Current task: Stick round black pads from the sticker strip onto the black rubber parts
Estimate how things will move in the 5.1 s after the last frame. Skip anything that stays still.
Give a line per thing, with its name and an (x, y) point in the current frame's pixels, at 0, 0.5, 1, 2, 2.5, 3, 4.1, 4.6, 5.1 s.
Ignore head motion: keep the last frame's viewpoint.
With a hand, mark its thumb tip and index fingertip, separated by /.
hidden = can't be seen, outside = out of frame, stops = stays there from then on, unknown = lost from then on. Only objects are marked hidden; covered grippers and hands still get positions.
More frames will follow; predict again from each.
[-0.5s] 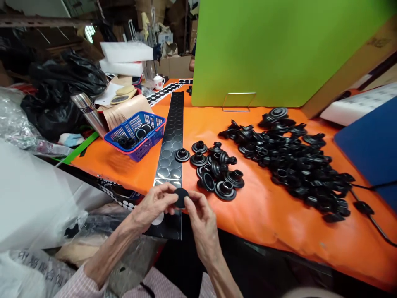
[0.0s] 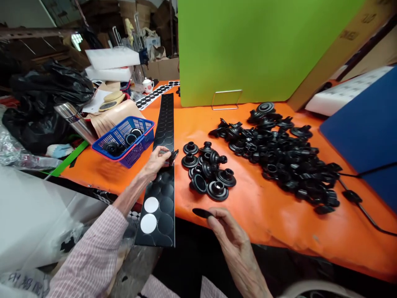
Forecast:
round black pad: (202, 213) (192, 217) (185, 215) (180, 215) (178, 213) (173, 185) hidden hidden hidden
black rubber part: (172, 156) (179, 204) (184, 215) (181, 215) (178, 213) (173, 185) hidden hidden hidden
round black pad: hidden hidden hidden hidden hidden hidden (165, 226) (177, 218) (202, 225)
left hand: (172, 154)/(172, 152) (179, 206)/(181, 194) (183, 225)/(188, 201) (180, 215)/(181, 203) (177, 210)/(178, 200) (169, 176)/(169, 173) (155, 230)/(157, 224) (154, 232)/(153, 224) (198, 224)/(196, 222)
right hand: (208, 217)/(204, 215) (199, 218)/(202, 221) (196, 215)/(194, 222) (190, 216)/(190, 221) (188, 208)/(192, 207) (183, 183)/(182, 175) (161, 232)/(163, 224) (183, 225)/(179, 226) (206, 230)/(203, 227)

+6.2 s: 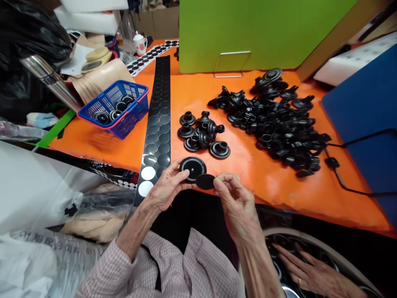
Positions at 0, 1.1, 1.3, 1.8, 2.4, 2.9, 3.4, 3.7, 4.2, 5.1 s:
round black pad: (206, 181) (195, 177) (195, 177) (192, 177) hidden hidden hidden hidden hidden hidden
black rubber part: (193, 169) (195, 177) (195, 178) (192, 177) (183, 155) stops
round black pad: hidden hidden hidden hidden (162, 173) (163, 174) (172, 170) (163, 179) (245, 184) (209, 184)
black rubber part: (220, 149) (220, 149) (220, 149) (220, 149) (220, 149) (220, 149) (220, 149) (220, 149) (225, 150) (194, 173)
left hand: (194, 171)/(194, 163) (195, 180)/(200, 170) (196, 177)/(199, 170) (193, 177)/(196, 169) (154, 180)/(155, 175) (154, 181)/(155, 177) (147, 180)/(145, 176) (168, 175)/(161, 175) (225, 150)/(232, 149) (195, 177)/(197, 167)
right hand: (216, 178)/(216, 184) (205, 177)/(204, 182) (204, 178)/(204, 183) (198, 177)/(203, 176) (172, 182)/(168, 173) (160, 176)/(162, 171) (176, 171)/(172, 177) (173, 183)/(165, 178) (258, 184)/(254, 185) (218, 183)/(219, 186)

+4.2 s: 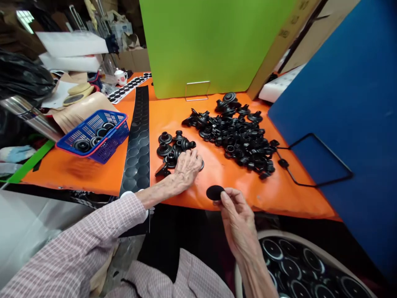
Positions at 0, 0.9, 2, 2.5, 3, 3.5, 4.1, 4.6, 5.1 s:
long black sticker strip: (138, 149) (138, 149) (138, 149) (138, 149) (138, 149) (130, 151) (134, 152) stops
round black pad: (215, 193) (183, 198) (174, 197) (171, 198) (176, 190) (181, 177) stops
black rubber part: (198, 164) (169, 190) (170, 197) (170, 198) (174, 190) (179, 177) stops
round black pad: hidden hidden hidden hidden hidden (123, 181) (126, 185) (131, 184) (152, 181)
left hand: (196, 164)/(202, 162) (168, 194)/(171, 184) (169, 205)/(174, 190) (167, 196)/(170, 189) (152, 193)/(151, 184) (124, 189)/(126, 187) (126, 194)/(129, 189) (119, 192)/(118, 194) (151, 167)/(151, 172)
right hand: (221, 192)/(222, 193) (187, 196)/(191, 199) (178, 194)/(178, 199) (177, 195)/(179, 200) (176, 186)/(182, 188) (136, 191)/(129, 186) (126, 186)/(129, 182) (136, 180)/(134, 186) (161, 179)/(161, 184)

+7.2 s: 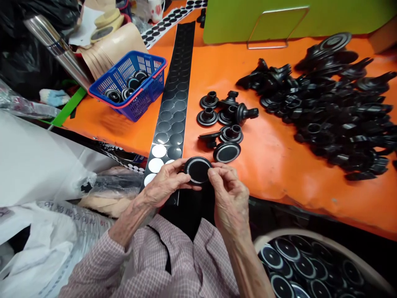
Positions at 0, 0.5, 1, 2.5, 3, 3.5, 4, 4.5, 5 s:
long black sticker strip: (173, 106) (173, 106) (173, 106) (173, 106) (170, 117) (176, 125) (182, 123) (188, 119) (188, 119)
round black pad: (198, 171) (197, 171) (196, 170) (116, 72) hidden hidden hidden hidden hidden
black rubber part: (198, 171) (197, 171) (196, 170) (119, 76) hidden hidden hidden hidden hidden
round black pad: hidden hidden hidden (172, 152) (172, 152) (184, 158) (212, 163) (240, 161) (253, 168)
left hand: (196, 176)/(201, 162) (196, 171)/(200, 164) (197, 171)/(197, 164) (120, 61)/(118, 44) (162, 153)/(157, 154) (174, 166)/(174, 162) (178, 172)/(172, 166) (235, 159)/(225, 162) (243, 131)/(244, 124)

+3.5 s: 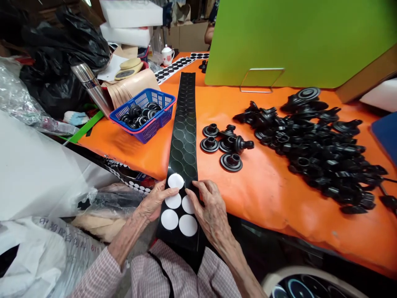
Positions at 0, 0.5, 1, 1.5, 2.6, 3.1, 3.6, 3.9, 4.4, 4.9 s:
long black sticker strip: (184, 151) (189, 150) (196, 148) (196, 148) (196, 148) (196, 148) (196, 148) (196, 148) (196, 148) (192, 150)
round black pad: (191, 182) (217, 189) (242, 190) (254, 197) (236, 195) (226, 191) (224, 191) (222, 191) (216, 189) hidden
black rubber part: (231, 161) (231, 161) (231, 161) (235, 161) (222, 190) (222, 191) (220, 191) (219, 191) (213, 189) (226, 158)
left hand: (182, 189)/(181, 184) (185, 195)/(178, 188) (238, 188)/(229, 190) (242, 161)/(243, 155) (227, 197)/(229, 180) (228, 200)/(230, 182) (225, 198)/(229, 182) (223, 190)/(226, 182) (219, 187)/(216, 181) (186, 186)/(176, 186)
right hand: (189, 189)/(189, 183) (223, 192)/(214, 194) (238, 196)/(230, 191) (261, 199)/(252, 193) (246, 194)/(242, 200) (237, 192)/(231, 197) (234, 191)/(229, 197) (231, 191)/(230, 197) (222, 191)/(227, 191) (236, 179)/(242, 173)

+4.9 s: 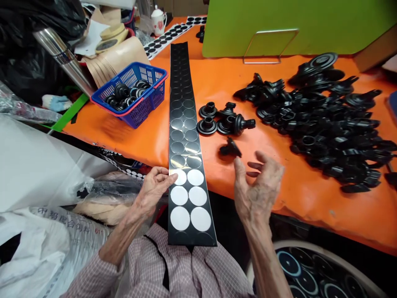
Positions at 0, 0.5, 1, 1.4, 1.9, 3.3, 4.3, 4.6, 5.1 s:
long black sticker strip: (184, 132) (182, 132) (183, 135) (184, 133) (184, 133) (184, 133) (184, 133) (183, 138) (183, 142)
round black pad: (177, 161) (178, 162) (183, 163) (180, 167) (213, 172) (210, 173) (201, 173) (238, 148) (238, 148)
black rubber part: (207, 127) (207, 127) (207, 127) (207, 127) (209, 125) (209, 173) (201, 173) (236, 148) (236, 148)
left hand: (178, 173)/(168, 173) (180, 167)/(180, 167) (180, 173)/(181, 173) (181, 163)/(177, 168) (211, 123)/(215, 115) (209, 180)/(210, 161) (200, 168)/(199, 160) (177, 172)/(166, 170) (189, 169)/(187, 166)
right hand: (232, 162)/(239, 155) (180, 167)/(179, 158) (188, 164)/(181, 162) (189, 176)/(182, 167) (224, 168)/(219, 174) (224, 173)/(218, 179) (212, 171)/(213, 172) (240, 160)/(240, 161) (194, 176)/(194, 163)

